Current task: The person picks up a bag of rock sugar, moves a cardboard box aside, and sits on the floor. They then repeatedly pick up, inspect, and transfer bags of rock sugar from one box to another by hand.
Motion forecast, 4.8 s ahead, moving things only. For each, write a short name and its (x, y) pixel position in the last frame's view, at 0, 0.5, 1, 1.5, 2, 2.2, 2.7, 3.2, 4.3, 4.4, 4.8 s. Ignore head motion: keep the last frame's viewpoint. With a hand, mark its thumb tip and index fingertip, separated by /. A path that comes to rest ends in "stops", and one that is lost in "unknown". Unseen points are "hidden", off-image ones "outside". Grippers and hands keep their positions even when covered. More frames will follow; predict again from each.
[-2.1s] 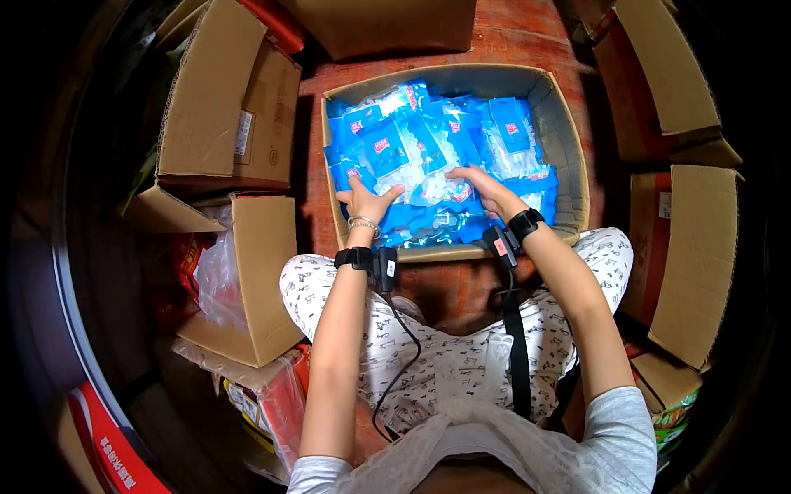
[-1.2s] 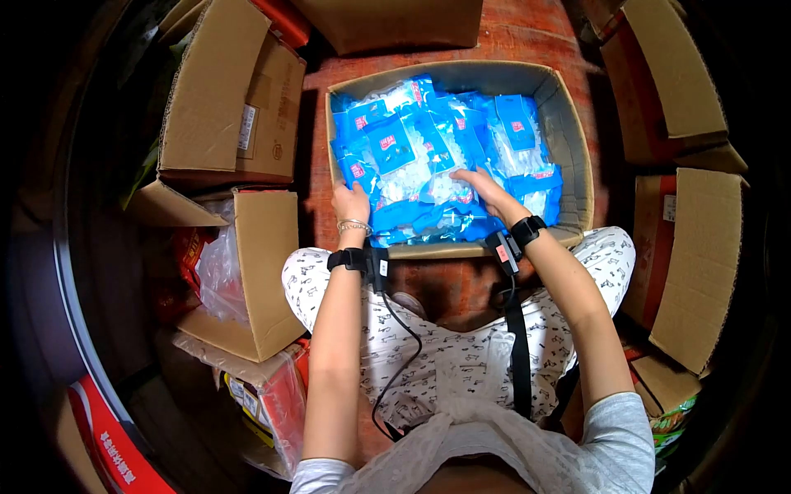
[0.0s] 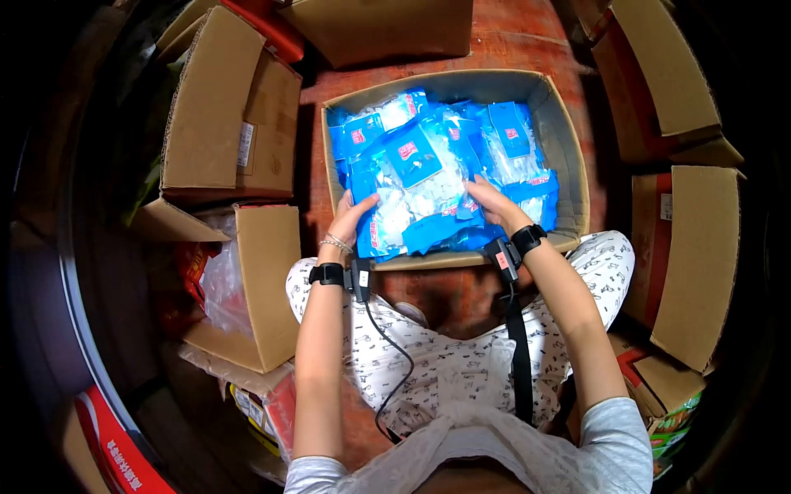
open cardboard box of sugar bags: (454, 168) (454, 168) (454, 168) (454, 168) (454, 168) (454, 168) (458, 161) (446, 110) (439, 113) stops
stack of blue rock sugar bags: (415, 188) (412, 186) (425, 207) (446, 302) (448, 281) (445, 269) (449, 228) (429, 158) (457, 246) (459, 247) (470, 247)
left hand: (376, 198)/(371, 188) (378, 210)/(366, 187) (383, 241)/(363, 214) (394, 335)/(372, 302) (417, 306)/(411, 285) (416, 295)/(410, 275) (415, 252)/(408, 233) (391, 181)/(384, 166) (425, 251)/(421, 245) (409, 241)/(410, 237) (424, 131)/(420, 131)
right hand: (456, 179)/(454, 178) (449, 181)/(450, 168) (473, 210)/(471, 180) (514, 314)/(510, 267) (488, 274)/(482, 261) (484, 260)/(483, 242) (488, 222)/(484, 206) (463, 157)/(464, 140) (482, 235)/(491, 227) (482, 228)/(492, 217) (494, 143)/(497, 134)

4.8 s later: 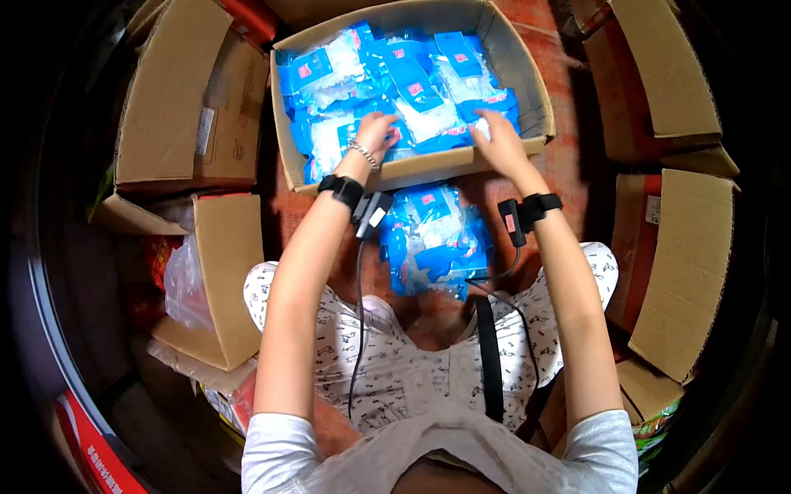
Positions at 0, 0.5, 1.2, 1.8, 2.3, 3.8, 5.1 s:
blue rock sugar bag: (419, 96) (428, 97) (439, 244) (424, 229) (424, 229) hidden hidden
blue rock sugar bag: (349, 141) (349, 141) (349, 141) (364, 138) (334, 113) (423, 231) hidden
blue rock sugar bag: hidden hidden hidden hidden (390, 137) (365, 140) (422, 237)
left hand: (395, 116)/(391, 116) (416, 93)/(410, 101) (419, 246)/(420, 251) (370, 140)/(347, 135) (315, 127)/(315, 111) (350, 126)/(342, 109) (357, 136)/(355, 115)
right hand: (470, 131)/(474, 121) (462, 135)/(467, 120) (457, 249)/(468, 225) (434, 154)/(440, 135) (459, 142)/(455, 130) (467, 244)/(465, 231) (459, 227)/(471, 204)

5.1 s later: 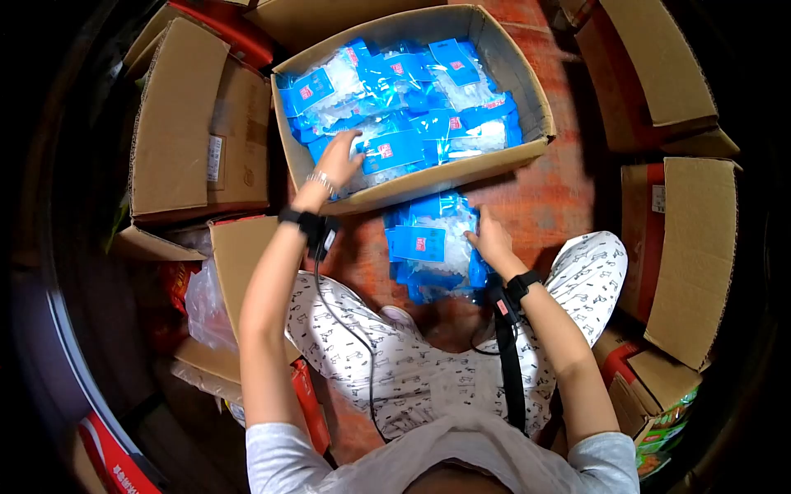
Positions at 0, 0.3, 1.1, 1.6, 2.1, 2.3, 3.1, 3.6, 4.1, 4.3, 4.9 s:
blue rock sugar bag: (374, 156) (376, 153) (382, 162) (410, 241) (539, 233) (519, 221) (512, 215) stops
bunch of blue rock sugar bags: (326, 86) (326, 86) (326, 86) (326, 86) (326, 86) (326, 86) (326, 86) (329, 79) (331, 76) (334, 70) (337, 104)
left hand: (363, 154)/(359, 133) (373, 163)/(358, 124) (374, 159)/(361, 149) (368, 261)/(362, 258) (453, 257)/(458, 263) (389, 214)/(397, 223) (407, 126)/(396, 122) (359, 132)/(367, 83) (353, 90)/(365, 67) (345, 90)/(345, 58) (324, 83)/(318, 71)
right hand: (470, 234)/(480, 210) (458, 256)/(450, 249) (458, 271)/(450, 262) (472, 269)/(452, 221) (546, 235)/(545, 212) (525, 223)/(524, 211) (491, 151)/(492, 136) (413, 86)/(412, 115) (380, 75)/(383, 86) (363, 63)/(374, 72) (373, 80)/(378, 75)

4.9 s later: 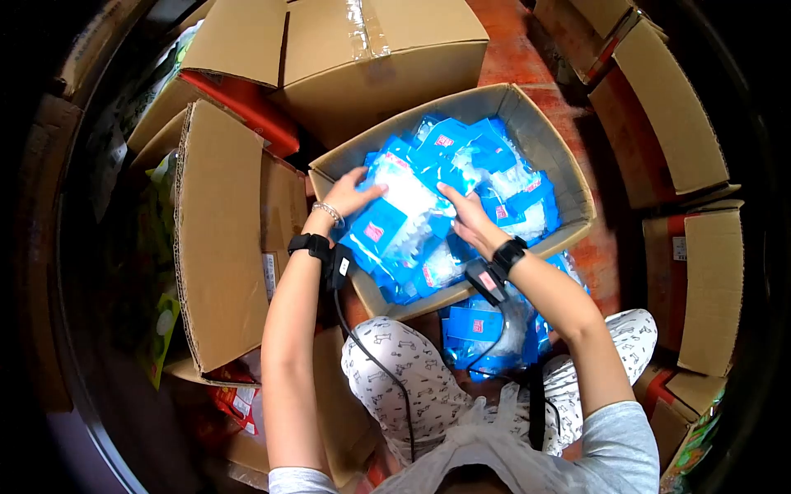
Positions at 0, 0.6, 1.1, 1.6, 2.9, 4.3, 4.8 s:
bunch of blue rock sugar bags: (398, 210) (395, 66) (417, 40) outside (414, 108) stops
blue rock sugar bag: hidden hidden hidden hidden hidden (476, 200) (604, 286)
left hand: (384, 189)/(366, 169) (361, 52)/(361, 45) (373, 34)/(362, 37) (386, 47)/(361, 56) (362, 78)/(353, 92) (487, 169)/(483, 175) (493, 213)/(489, 208)
right hand: (440, 187)/(438, 178) outside/(422, 4) (482, 67)/(446, 70) (443, 23)/(442, 27) (445, 93)/(438, 91) (477, 235)/(481, 196) (621, 299)/(615, 287)

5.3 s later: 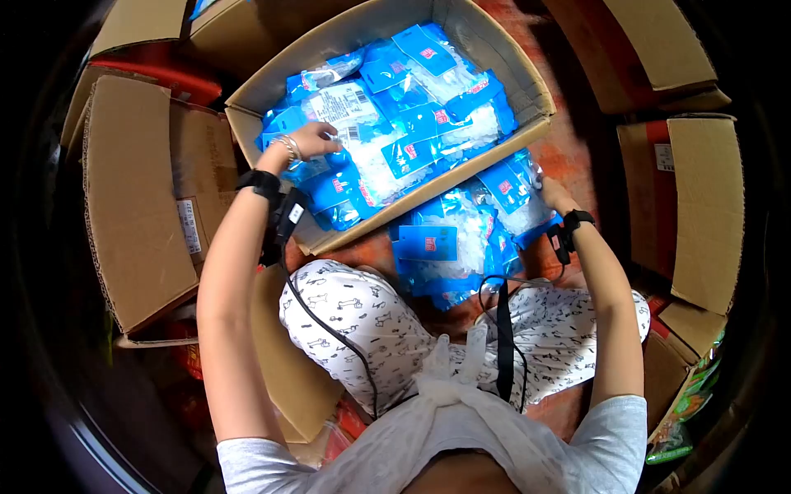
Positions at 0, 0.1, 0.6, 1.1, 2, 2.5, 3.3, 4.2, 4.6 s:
blue rock sugar bag: (395, 162) (395, 162) (396, 159) (542, 124) (535, 200) stops
blue rock sugar bag: (463, 127) (463, 127) (463, 127) (463, 127) (463, 127) (463, 127) (461, 117) (463, 30) (522, 97)
left hand: (343, 147)/(336, 133) (357, 155)/(352, 138) (371, 141)/(360, 136) (509, 98)/(493, 102) (410, 79)/(417, 75) (402, 79)/(408, 73) (371, 84)/(370, 75) (410, 61)/(442, 74) (490, 102)/(480, 75)
right hand: (535, 188)/(538, 182) (537, 188)/(540, 180) (517, 201)/(501, 208) (567, 134)/(540, 108) (552, 213)/(547, 201) (597, 141)/(601, 134) (449, 122)/(462, 111) (608, 51)/(574, 36) (626, 159)/(589, 112)

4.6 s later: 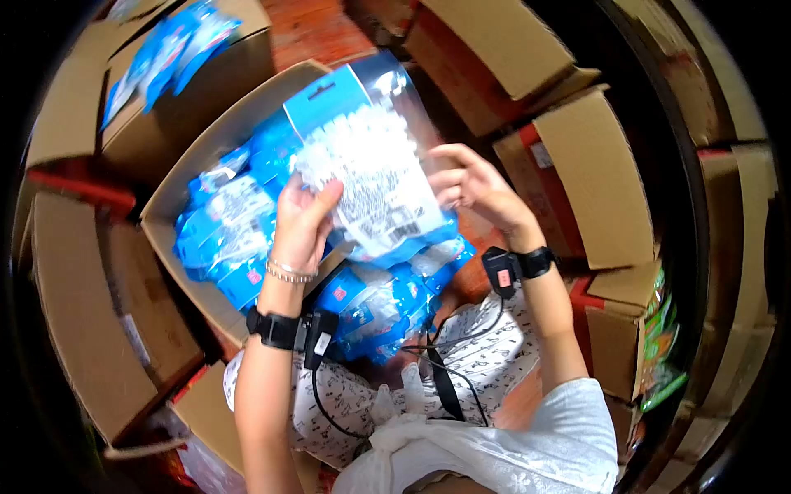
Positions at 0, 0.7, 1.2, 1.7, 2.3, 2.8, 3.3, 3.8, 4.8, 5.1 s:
blue rock sugar bag: (368, 167) (453, 257) (419, 248) (427, 252) (427, 252) (427, 252) (427, 252) (427, 252) hidden hidden
blue rock sugar bag: hidden (342, 184) (342, 184) (342, 184) (338, 191) (350, 187) (314, 166) (401, 162) (422, 246) (406, 253)
left hand: (337, 184)/(330, 159) (316, 172)/(298, 158) (257, 180)/(252, 166) (216, 198)/(208, 186) (194, 195)/(192, 185) (233, 180)/(232, 170) (252, 171)/(251, 161) (355, 182)/(332, 167) (325, 165)/(328, 156) (279, 174)/(283, 161)
right hand: (468, 187)/(434, 155) (475, 252)/(460, 233) (445, 241)/(442, 233) (391, 182)/(390, 166) (344, 179)/(330, 159) (344, 185)/(339, 174) (337, 146)/(340, 142) (447, 163)/(440, 164) (444, 239)/(444, 240) (414, 233)/(425, 240)

